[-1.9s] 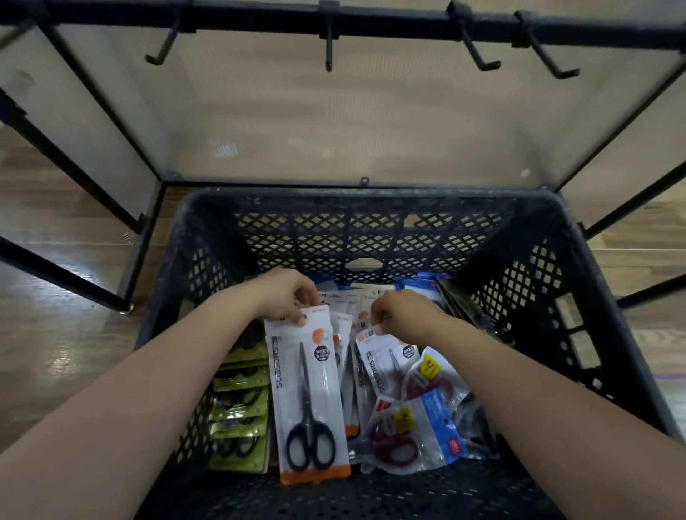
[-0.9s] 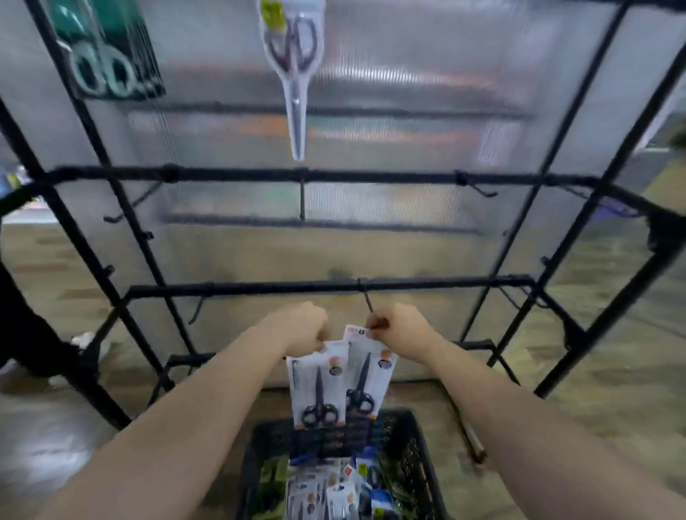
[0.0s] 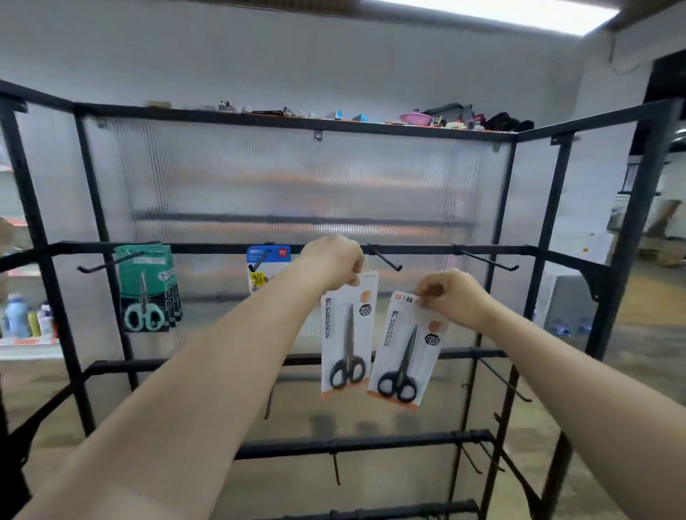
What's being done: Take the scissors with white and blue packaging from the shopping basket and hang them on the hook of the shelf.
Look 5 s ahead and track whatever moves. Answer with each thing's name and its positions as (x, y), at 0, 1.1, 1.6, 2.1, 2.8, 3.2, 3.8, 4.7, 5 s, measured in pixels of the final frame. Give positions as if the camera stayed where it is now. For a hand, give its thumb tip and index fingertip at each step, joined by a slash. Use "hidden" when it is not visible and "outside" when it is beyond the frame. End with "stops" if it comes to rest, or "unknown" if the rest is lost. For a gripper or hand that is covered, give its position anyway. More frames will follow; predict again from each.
black scissors in white and orange pack: (348, 337) (362, 308) (354, 307) (359, 290) hidden hidden hidden hidden hidden
black scissors in white and orange pack: (407, 350) (402, 326) (391, 324) (376, 296) (373, 289) stops
left hand: (357, 277)/(356, 269) (386, 259)/(385, 261) (377, 250)/(377, 250) (360, 233)/(356, 241) (341, 307)/(335, 296) (313, 402)/(315, 379) outside outside outside
right hand: (421, 302)/(415, 302) (400, 263)/(399, 266) (393, 257)/(390, 261) (384, 253)/(382, 244) (357, 328)/(372, 309) (312, 424)/(328, 389) outside outside outside

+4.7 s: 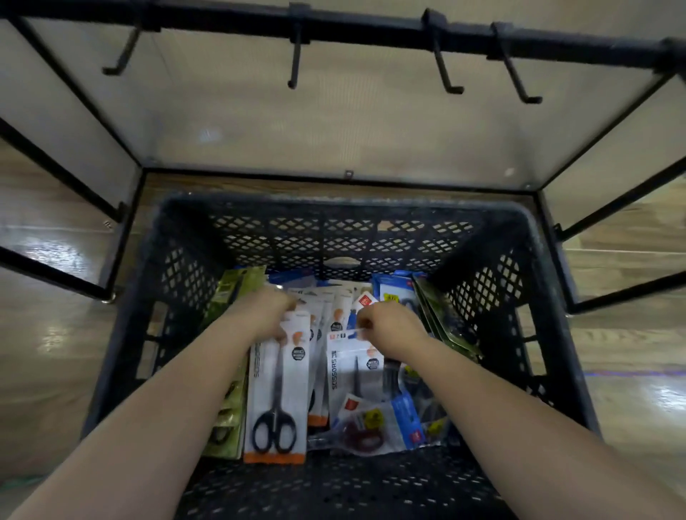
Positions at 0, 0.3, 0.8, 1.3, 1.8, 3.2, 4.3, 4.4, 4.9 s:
black scissors in white and orange pack: (278, 386) (273, 370) hidden hidden hidden hidden hidden hidden hidden
left hand: (285, 333)/(293, 308) (289, 312)/(288, 303) unknown
right hand: (367, 328)/(359, 331) (370, 306)/(369, 317) unknown

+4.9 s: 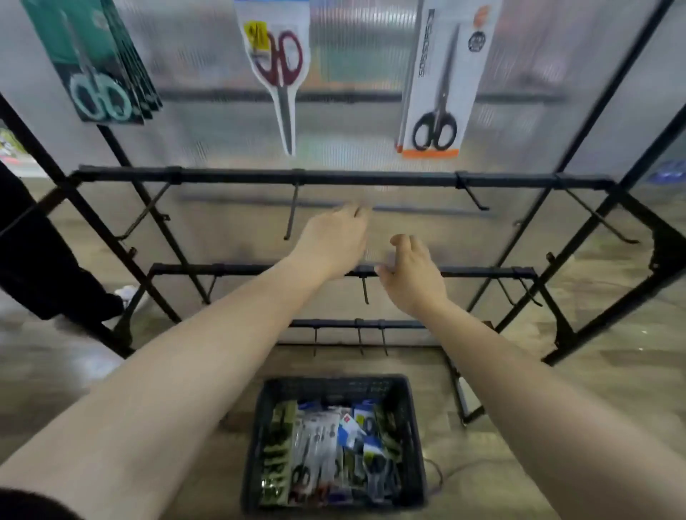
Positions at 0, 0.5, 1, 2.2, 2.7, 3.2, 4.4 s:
black scissors in white and orange pack: (305, 452) (305, 452) (308, 460) (309, 383) (268, 310) (375, 196) (549, 66)
dark scissors in white and blue pack: (354, 445) (354, 445) (351, 453) (345, 381) (332, 297) (530, 195) outside
left hand: (366, 227)/(367, 202) (312, 378)/(313, 367) (306, 431)/(313, 418) (311, 350)/(311, 351) (288, 255)/(285, 259) (402, 85)/(408, 86) outside
right hand: (379, 262)/(392, 235) (362, 395)/(368, 378) (349, 432)/(347, 421) (350, 352)/(354, 359) (360, 260)/(360, 269) (521, 118)/(514, 126) (644, 31)/(635, 30)

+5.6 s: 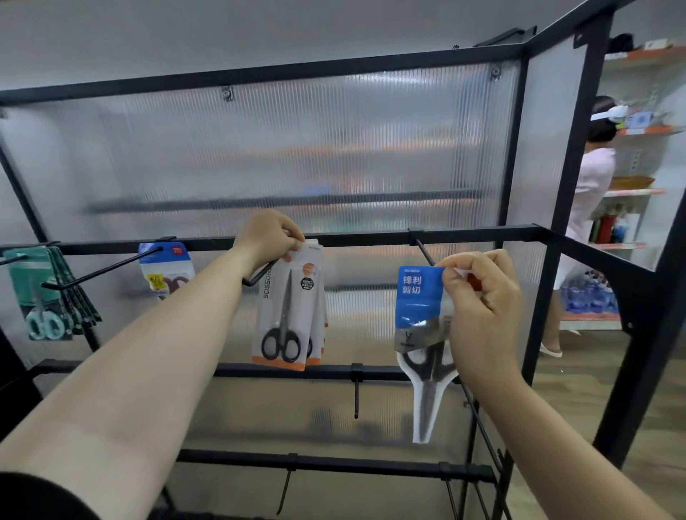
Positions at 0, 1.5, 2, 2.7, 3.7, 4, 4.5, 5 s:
black scissors in white and orange pack: (287, 306) (301, 295) stops
dark scissors in white and blue pack: (427, 348) (413, 286) stops
black scissors in white and orange pack: hidden hidden outside outside outside outside outside (9, 449)
black scissors in white and orange pack: hidden hidden hidden outside outside outside outside (241, 484)
left hand: (297, 244)/(303, 246) (208, 384)/(216, 379) outside outside outside outside (197, 483)/(203, 485) (193, 337)/(218, 333)
right hand: (448, 270)/(437, 273) (286, 404)/(290, 385) outside outside outside outside (250, 510)/(248, 517) (286, 421)/(274, 431)

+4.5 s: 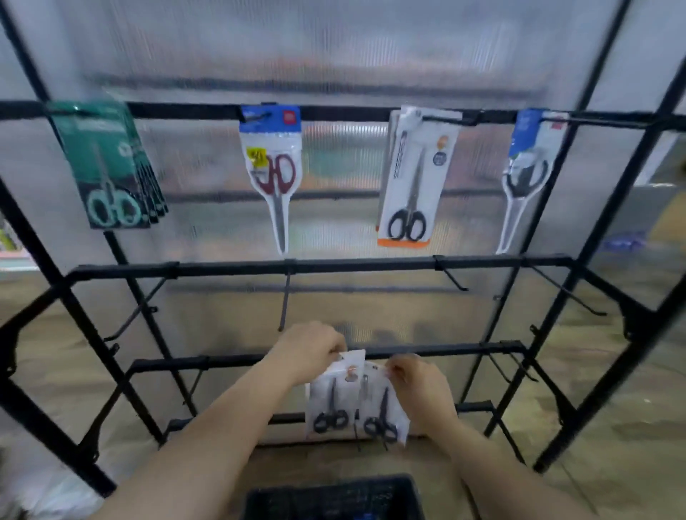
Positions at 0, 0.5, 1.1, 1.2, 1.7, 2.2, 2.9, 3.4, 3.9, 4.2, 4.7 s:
black scissors in white and orange pack: (334, 393) (395, 233) (587, 70) (588, 71) (585, 67) (551, 116) (485, 134) hidden hidden hidden hidden
black scissors in white and orange pack: (385, 405) (444, 323) (456, 278) (457, 275) (457, 262) (482, 256) (469, 205) (430, 189) (421, 169) stops
left hand: (340, 350)/(339, 354) (397, 184)/(402, 188) (508, 97)/(493, 106) (503, 93)/(492, 112) (508, 68)/(502, 84) (500, 97)/(501, 103) (458, 111)/(459, 110) (401, 100)/(404, 108) (387, 158)/(382, 151) (377, 233)/(376, 221) (315, 436)/(317, 410)
right hand: (389, 369)/(385, 375) (468, 272)/(458, 281) (463, 230)/(453, 237) (464, 224)/(455, 233) (467, 198)/(456, 213) (505, 164)/(488, 177) (490, 107)/(483, 104) (451, 116)/(447, 102) (437, 123)/(470, 106) (402, 230)/(426, 208) (345, 427)/(350, 403)

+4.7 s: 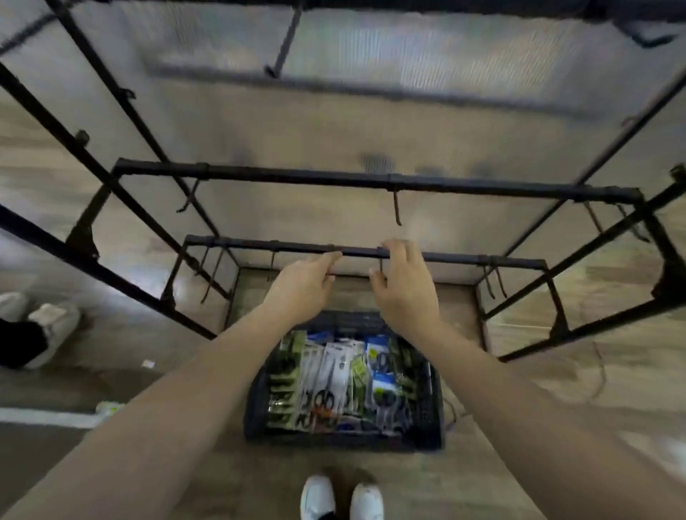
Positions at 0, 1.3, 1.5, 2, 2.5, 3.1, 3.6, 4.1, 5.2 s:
black scissors in plain white pack: hidden (305, 385) (315, 386) (324, 348) (356, 235) outside outside outside (50, 150)
black scissors in white and orange pack: (330, 381) (327, 389) (337, 386) (349, 341) (419, 237) hidden hidden hidden hidden
left hand: (333, 270)/(339, 243) (313, 361)/(315, 359) (327, 358)/(328, 357) (321, 329)/(332, 327) (369, 172)/(381, 187) unknown
right hand: (372, 265)/(382, 239) (335, 357)/(341, 355) (339, 354)/(342, 351) (357, 325)/(354, 326) (426, 180)/(412, 184) unknown

